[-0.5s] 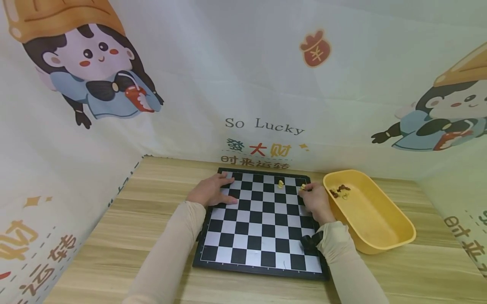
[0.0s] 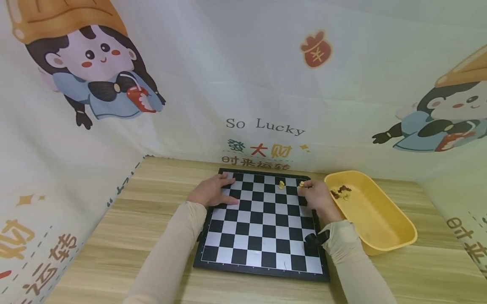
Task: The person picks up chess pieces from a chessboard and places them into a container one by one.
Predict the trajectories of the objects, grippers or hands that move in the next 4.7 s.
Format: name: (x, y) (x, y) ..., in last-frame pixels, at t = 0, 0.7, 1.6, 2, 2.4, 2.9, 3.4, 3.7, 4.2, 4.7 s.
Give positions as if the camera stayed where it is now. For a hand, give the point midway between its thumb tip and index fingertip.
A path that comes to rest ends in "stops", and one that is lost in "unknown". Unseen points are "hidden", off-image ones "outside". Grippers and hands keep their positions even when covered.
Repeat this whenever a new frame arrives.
cream chess piece: (301, 184) (308, 181) (344, 179) (355, 181) (360, 183) (358, 187) (355, 191) (350, 193) hidden hidden
right hand: (289, 186) (297, 182) (327, 181) (338, 182) (341, 185) (341, 188) (339, 192) (337, 191) (335, 184) (324, 173)

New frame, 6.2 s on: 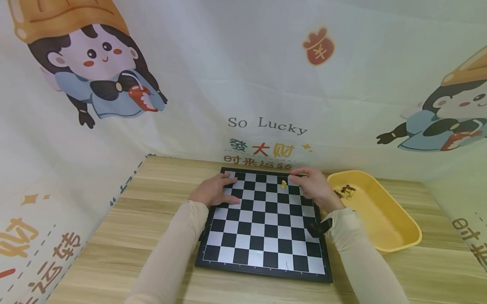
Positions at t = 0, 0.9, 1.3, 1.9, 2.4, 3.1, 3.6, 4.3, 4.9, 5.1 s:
cream chess piece: (284, 183) (284, 183) (284, 183) (284, 183) (284, 183) (285, 183) (286, 186) (303, 184) (323, 180) (329, 179)
right hand: (280, 173) (275, 181) (275, 183) (274, 184) (274, 184) (274, 183) (277, 186) (293, 186) (310, 181) (315, 180)

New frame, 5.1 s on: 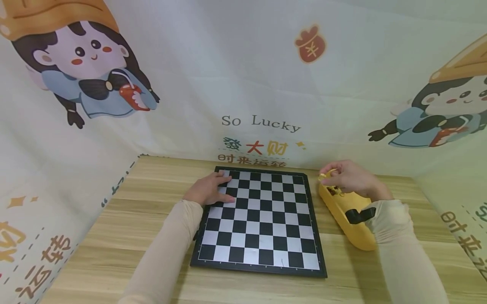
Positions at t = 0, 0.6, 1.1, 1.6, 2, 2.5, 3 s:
cream chess piece: (323, 177) (340, 177) (344, 185) (340, 192) (340, 195) (339, 198) hidden
right hand: (308, 178) (325, 179) (329, 187) (326, 194) (326, 195) (326, 196) (327, 191)

